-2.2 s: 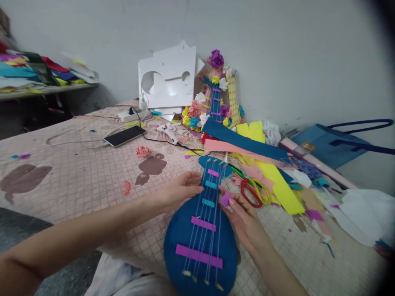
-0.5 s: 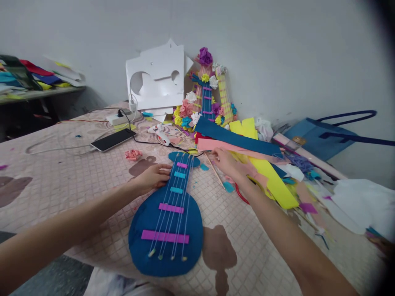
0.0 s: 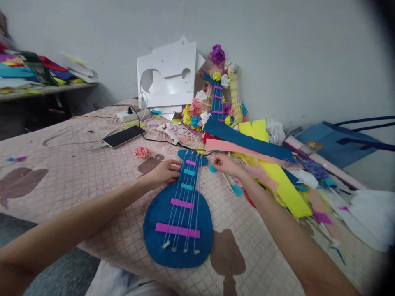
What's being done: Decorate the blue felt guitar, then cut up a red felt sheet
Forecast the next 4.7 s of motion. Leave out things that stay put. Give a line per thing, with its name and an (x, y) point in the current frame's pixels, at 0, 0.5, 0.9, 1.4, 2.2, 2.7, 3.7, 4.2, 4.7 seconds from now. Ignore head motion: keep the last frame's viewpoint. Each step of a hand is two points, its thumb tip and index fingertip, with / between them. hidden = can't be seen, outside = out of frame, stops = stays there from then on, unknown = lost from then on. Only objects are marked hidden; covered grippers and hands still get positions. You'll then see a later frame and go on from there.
teal felt leaf: (212, 169) (212, 169) (212, 176) (208, 183) (197, 188) (183, 185) (154, 163) (130, 175) (133, 176)
teal felt leaf: hidden (209, 183) (209, 183) hidden hidden (164, 183) (131, 175) stops
white hot glue gun: (169, 132) (169, 132) (169, 132) (169, 132) (169, 132) (169, 132) (169, 132) (169, 131) (194, 100)
left hand: (183, 177)/(183, 166) (178, 172)/(181, 164) (188, 172)/(190, 170) (167, 166)/(167, 164) (161, 175)/(162, 169) (166, 181)/(166, 180) (157, 165)/(157, 162) (145, 170)/(140, 174) (143, 177)/(139, 182)
right hand: (216, 166)/(216, 166) (217, 171)/(218, 170) (213, 175)/(215, 174) (212, 182)/(211, 180) (206, 184)/(210, 184) (190, 182)/(193, 183) (159, 164)/(162, 161) (169, 139)/(172, 136) (188, 109)/(190, 113)

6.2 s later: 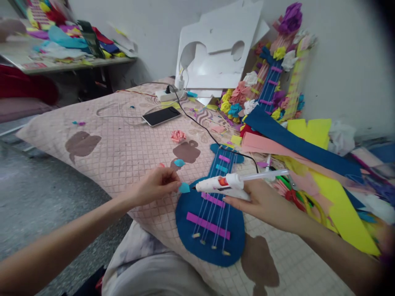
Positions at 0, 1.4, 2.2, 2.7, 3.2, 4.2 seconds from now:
teal felt leaf: (179, 163) (179, 163) (179, 163) (179, 163) (179, 163) (176, 182)
white hot glue gun: (225, 184) (231, 181) (244, 179) (247, 180) (250, 180) (226, 185)
left hand: (182, 185)/(178, 188) (183, 184)/(181, 187) (187, 184)/(183, 183) (186, 187)/(186, 187) (182, 174)/(181, 176) (176, 183)/(167, 179)
right hand: (225, 197)/(238, 206) (230, 193)/(232, 193) (240, 192)/(238, 188) (243, 193)/(239, 190) (245, 192)/(240, 189) (224, 198)/(222, 196)

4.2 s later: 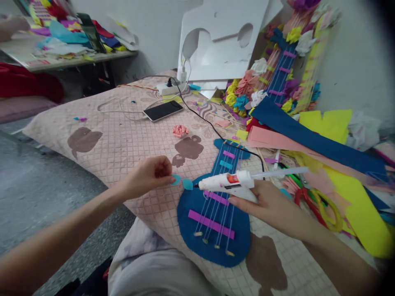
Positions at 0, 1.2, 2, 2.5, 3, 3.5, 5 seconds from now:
teal felt leaf: (176, 179) (182, 196) stops
white hot glue gun: (231, 183) (224, 186) (226, 184) (230, 183) (235, 173) (240, 169) (240, 165)
pink felt rose: (180, 131) (180, 131) (180, 131) (180, 131) (180, 131) (179, 129) (189, 154)
left hand: (177, 180)/(169, 176) (183, 193)/(181, 193) (186, 194)/(179, 193) (177, 187)/(170, 191) (176, 142)/(173, 130) (185, 135)/(183, 122) (189, 144)/(198, 150)
right hand: (229, 196)/(226, 194) (224, 198)/(217, 190) (225, 197)/(221, 193) (228, 196)/(224, 192) (232, 185)/(238, 196) (236, 180)/(245, 195) (230, 178)/(232, 187)

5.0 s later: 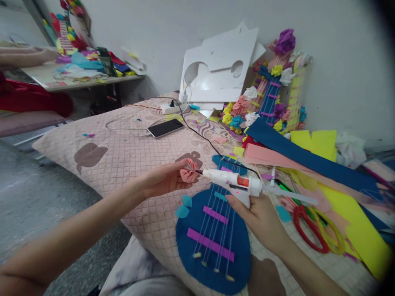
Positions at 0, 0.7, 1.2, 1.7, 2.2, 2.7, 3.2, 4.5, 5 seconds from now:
white hot glue gun: (237, 183) (239, 187) (237, 190) (260, 205) (275, 202) (277, 203) (278, 203) (275, 198) (271, 197)
pink felt rose: (189, 171) (189, 173) (191, 175) (192, 187) (191, 204) (194, 208) stops
left hand: (189, 162)/(198, 167) (190, 163)/(198, 169) (192, 166)/(199, 172) (194, 194)/(199, 180) (191, 218)/(205, 195) (193, 220)/(208, 199) (194, 219)/(206, 194) (187, 185)/(188, 184) (179, 187)/(178, 187)
right hand: (228, 195)/(230, 204) (228, 199)/(226, 204) (227, 203)/(221, 201) (244, 216)/(244, 226) (256, 215)/(256, 229) (258, 215)/(255, 227) (258, 215)/(255, 226) (259, 212)/(256, 228) (257, 211)/(256, 228)

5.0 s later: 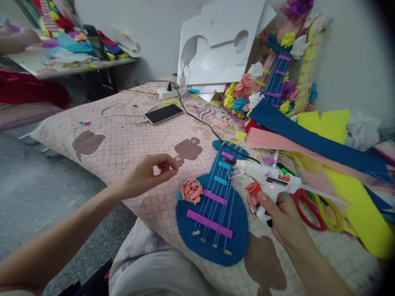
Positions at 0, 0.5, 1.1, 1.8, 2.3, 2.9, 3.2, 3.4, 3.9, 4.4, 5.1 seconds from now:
blue felt guitar: (214, 201) (214, 201) (214, 201) (215, 200) (215, 201) (209, 202) (199, 201) (195, 201) (188, 199) (183, 200) (184, 199)
white hot glue gun: (272, 178) (273, 177) (286, 171) (285, 169) (275, 168) (294, 163) (347, 132) (364, 102) outside (371, 89) (236, 139)
left hand: (176, 170)/(176, 171) (157, 169)/(157, 163) (178, 161)/(177, 156) (217, 168)/(212, 162) (219, 167)/(214, 162) (217, 174)/(217, 168) (210, 173)/(209, 167) (208, 172)/(206, 167) (203, 172)/(206, 168) (195, 167)/(193, 167) (200, 143)/(203, 141)
right hand: (256, 192)/(255, 208) (257, 191)/(257, 206) (271, 184)/(265, 190) (279, 176)/(271, 185) (267, 172)/(259, 180) (289, 170)/(275, 176) (335, 136)/(314, 142) (349, 105)/(332, 118) outside (334, 100)/(334, 112) (232, 153)/(236, 157)

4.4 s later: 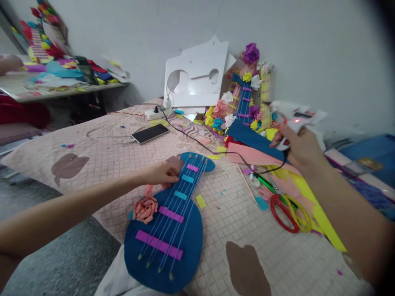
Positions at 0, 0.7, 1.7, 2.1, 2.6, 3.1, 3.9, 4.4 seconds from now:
white hot glue gun: (296, 118) (214, 155) (205, 149) (201, 152) (203, 150) (199, 154) (206, 154) (201, 159)
left hand: (181, 182)/(179, 183) (185, 159)/(188, 157) (181, 163)/(186, 158) (182, 164)/(186, 159) (181, 164)/(185, 159) (181, 164)/(185, 159) (179, 166)/(183, 161) (179, 166)/(184, 161)
right hand: (278, 124)/(280, 132) (212, 167)/(216, 170) (206, 159)/(208, 158) (202, 160)/(205, 159) (202, 160)/(205, 160) (201, 162)/(205, 163) (206, 163)/(210, 164) (202, 166)/(207, 168)

